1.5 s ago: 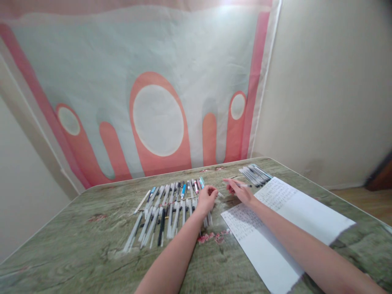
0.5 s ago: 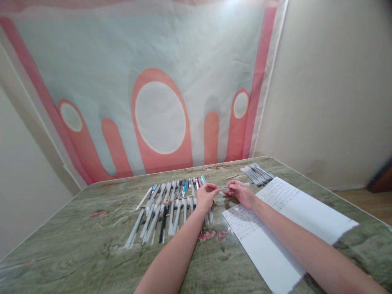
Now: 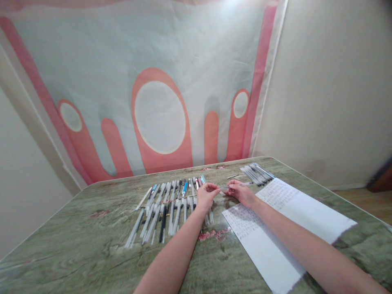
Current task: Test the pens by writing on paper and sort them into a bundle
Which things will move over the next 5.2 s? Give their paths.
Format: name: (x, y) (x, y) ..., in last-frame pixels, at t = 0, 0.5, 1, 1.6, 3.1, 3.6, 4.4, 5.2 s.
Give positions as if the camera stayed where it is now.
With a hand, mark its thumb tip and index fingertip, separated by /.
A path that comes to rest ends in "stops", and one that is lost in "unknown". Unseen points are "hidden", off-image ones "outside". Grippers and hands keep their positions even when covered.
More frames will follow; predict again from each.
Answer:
clear gel pen: (238, 186) (237, 186) (237, 187) (225, 197) (231, 195) (231, 199) (214, 189) (246, 175)
small clear pen cap: (222, 194) (222, 194) hidden hidden (215, 186) (217, 187) (203, 180) hidden
left hand: (221, 191)/(217, 188) (221, 191)/(217, 189) (223, 192)/(218, 188) (212, 185)/(209, 182) (213, 183)/(212, 183) (216, 184)/(215, 183) (209, 182)/(203, 179) (252, 232)/(246, 215)
right hand: (230, 186)/(230, 186) (230, 186)/(230, 186) (230, 185)/(230, 187) (222, 200)/(216, 193) (226, 192)/(225, 191) (225, 195)/(222, 193) (226, 187)/(224, 189) (253, 181)/(253, 183)

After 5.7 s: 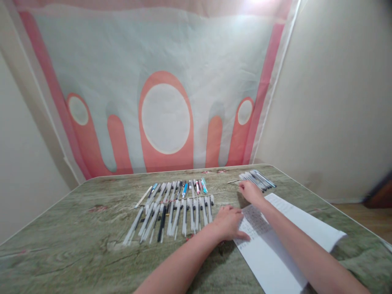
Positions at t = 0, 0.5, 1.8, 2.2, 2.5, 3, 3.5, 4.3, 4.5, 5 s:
clear gel pen with black end: (213, 204) (213, 204) hidden (210, 186) (208, 183) (187, 186) (192, 185) (195, 187) (196, 187) (202, 189)
thin black ink refill: (233, 181) hidden hidden hidden hidden (210, 186) (209, 184) hidden hidden hidden
right hand: (241, 187)/(240, 189) (225, 190)/(224, 191) (220, 199)/(217, 198) (219, 199)/(216, 197) (214, 194)/(214, 197) (218, 191)/(216, 192) (220, 187)/(218, 188) (218, 198)/(217, 196) (219, 200)/(217, 197) (217, 193)/(216, 189)

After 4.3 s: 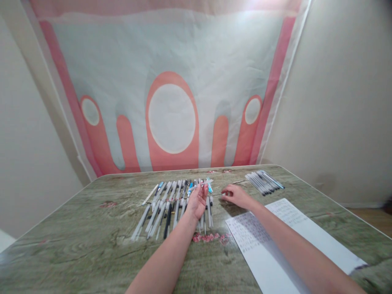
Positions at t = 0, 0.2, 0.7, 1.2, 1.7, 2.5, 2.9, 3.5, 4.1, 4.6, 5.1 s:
clear gel pen with black end: (201, 185) (202, 186) (208, 188) stops
left hand: (200, 186)/(202, 184) (201, 187)/(202, 184) (206, 188)/(207, 188) stops
right hand: (223, 197)/(223, 195) (224, 200)/(223, 196) (222, 192)/(222, 188) stops

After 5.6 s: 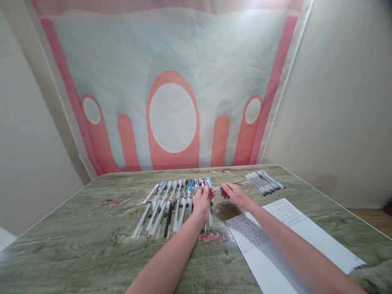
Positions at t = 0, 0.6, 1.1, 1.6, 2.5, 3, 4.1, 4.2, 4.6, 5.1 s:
clear gel pen with black end: (209, 188) (209, 189) (209, 188) (209, 188) (236, 181) (267, 202) (303, 218) stops
left hand: (208, 187)/(209, 188) (209, 187)/(209, 188) (209, 187)/(209, 188) (209, 187)/(209, 188) (252, 235)/(249, 219) (259, 255)/(250, 220) (258, 251)/(249, 217) stops
right hand: (223, 186)/(223, 194) (223, 187)/(224, 193) (223, 187)/(224, 197) (223, 187)/(224, 195) (230, 179)/(226, 180) (258, 199)/(258, 201) (285, 220)/(288, 224) stops

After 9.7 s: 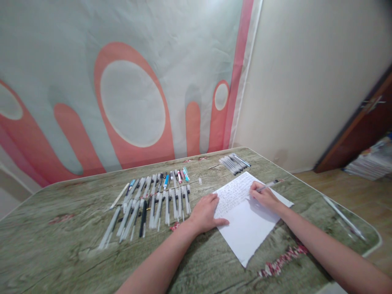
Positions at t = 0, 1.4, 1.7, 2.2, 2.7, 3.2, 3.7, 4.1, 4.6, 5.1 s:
clear gel pen with black end: (265, 187) (215, 171) (216, 172) (214, 173) (212, 173) (211, 175) (211, 175) (210, 176) (211, 177) (203, 181)
left hand: (230, 226)/(222, 199) (196, 190)/(195, 190) (198, 185)/(198, 186) (195, 179)/(193, 181) (193, 180)/(192, 178) (193, 181)/(192, 179) (194, 181)/(193, 179) (194, 181)/(193, 179) (191, 179)/(190, 178) (195, 182)/(193, 178)
right hand: (252, 192)/(254, 195) (206, 175)/(207, 176) (206, 174)/(207, 175) (207, 175)/(207, 175) (204, 176)/(204, 177) (204, 176)/(202, 178) (203, 177)/(202, 178) (203, 178)/(202, 180) (203, 177)/(202, 173) (197, 187)/(193, 177)

